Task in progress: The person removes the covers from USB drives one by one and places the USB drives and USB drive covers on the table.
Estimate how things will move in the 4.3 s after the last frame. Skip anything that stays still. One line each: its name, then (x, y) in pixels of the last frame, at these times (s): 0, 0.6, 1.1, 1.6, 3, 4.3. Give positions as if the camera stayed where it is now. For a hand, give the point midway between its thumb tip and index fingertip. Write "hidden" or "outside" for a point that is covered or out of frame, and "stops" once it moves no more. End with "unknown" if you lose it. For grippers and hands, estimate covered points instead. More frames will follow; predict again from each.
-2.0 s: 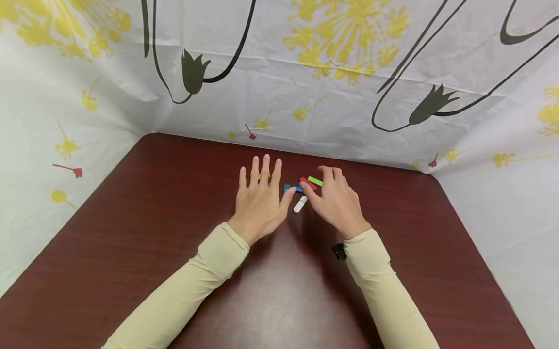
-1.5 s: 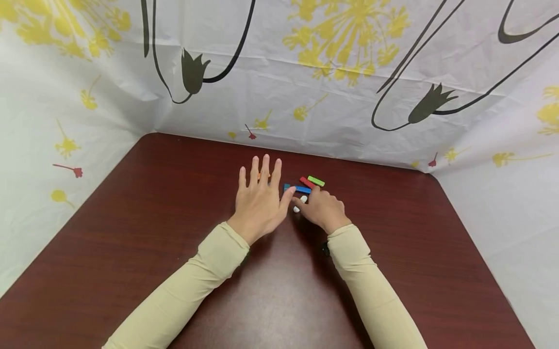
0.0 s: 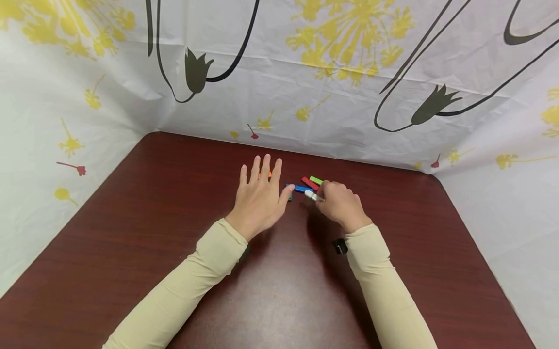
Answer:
white USB drive: (315, 198) (317, 184) (315, 185) (314, 185) (338, 182) (346, 223)
white USB cover: (308, 193) (303, 180) (300, 183) (299, 183) (283, 173) (281, 165)
left hand: (291, 172) (304, 175) (310, 185) (307, 184) (296, 174) (292, 166)
right hand: (324, 201) (323, 186) (321, 187) (317, 187) (340, 185) (361, 231)

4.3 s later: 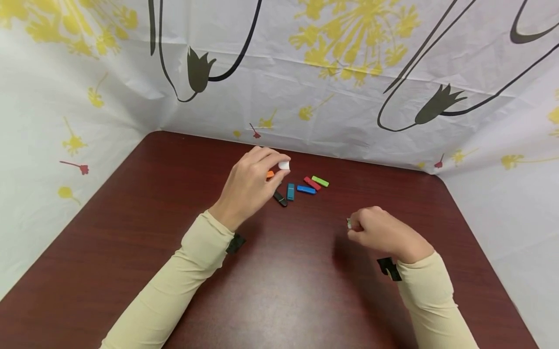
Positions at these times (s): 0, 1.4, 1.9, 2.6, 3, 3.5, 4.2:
white USB drive: (349, 224) (340, 257) stops
white USB cover: (284, 166) (284, 167) (286, 169) (304, 192) (314, 213) (326, 236) (335, 245)
left hand: (295, 166) (295, 168) (296, 171) (313, 192) (324, 214) (331, 235) (337, 243)
right hand: (364, 232) (346, 258) (347, 231) (340, 176) stops

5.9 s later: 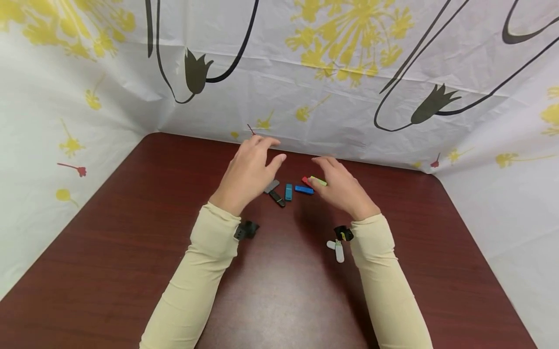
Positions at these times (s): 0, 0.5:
right hand: (315, 170) (307, 189)

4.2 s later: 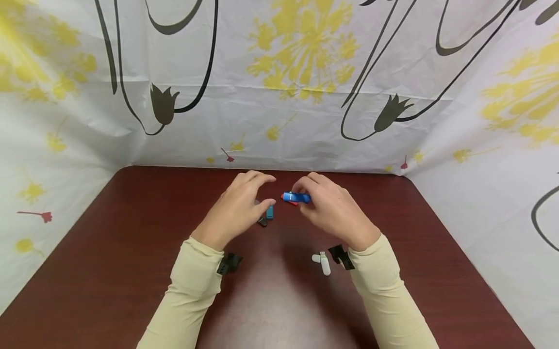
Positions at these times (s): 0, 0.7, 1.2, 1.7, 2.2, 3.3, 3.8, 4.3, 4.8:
blue USB drive: (300, 198) (291, 196) (295, 196) (296, 198) (297, 198) (307, 198) (314, 212) (302, 236) (302, 250)
blue USB cover: (286, 196) (278, 195) (280, 197) (282, 197) (283, 198) (265, 190) (260, 187) (263, 189) (264, 189)
left hand: (282, 191) (286, 197) (289, 199) (290, 200) (291, 201) (275, 192) (269, 189) (272, 191) (273, 192)
right hand: (304, 199) (296, 198) (296, 199) (297, 200) (300, 200) (310, 200) (319, 213) (312, 241) (308, 256)

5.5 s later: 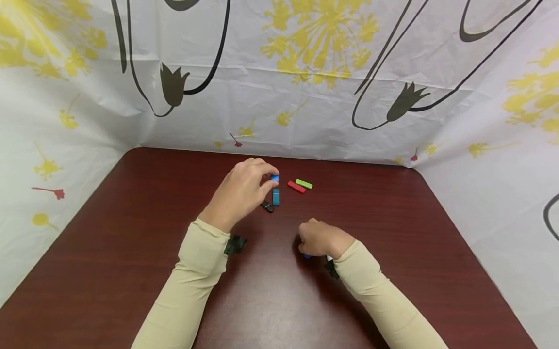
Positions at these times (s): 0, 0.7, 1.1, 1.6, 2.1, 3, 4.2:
blue USB cover: (274, 179) (276, 179) (278, 180) (283, 187) (294, 211) (301, 240) (298, 242)
left hand: (283, 181) (285, 182) (286, 182) (292, 188) (302, 215) (304, 242) (286, 197)
right hand: (310, 250) (310, 226) (306, 197) (310, 179) (321, 175) stops

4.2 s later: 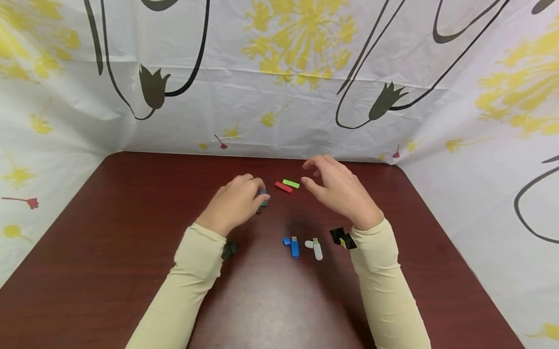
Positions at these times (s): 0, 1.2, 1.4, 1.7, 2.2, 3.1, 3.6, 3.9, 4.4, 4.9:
teal USB drive: (264, 199) (264, 199) (264, 199) (264, 199) (264, 201) (269, 208) (275, 201) (279, 194) stops
left hand: (272, 197) (252, 176) (254, 176) (255, 177) (256, 179) (256, 179) (258, 180) (259, 181) (265, 184) (277, 191)
right hand: (310, 175) (265, 176) (263, 186) (267, 196) (267, 204) (280, 209) (285, 206) (287, 198) (286, 190) (286, 193)

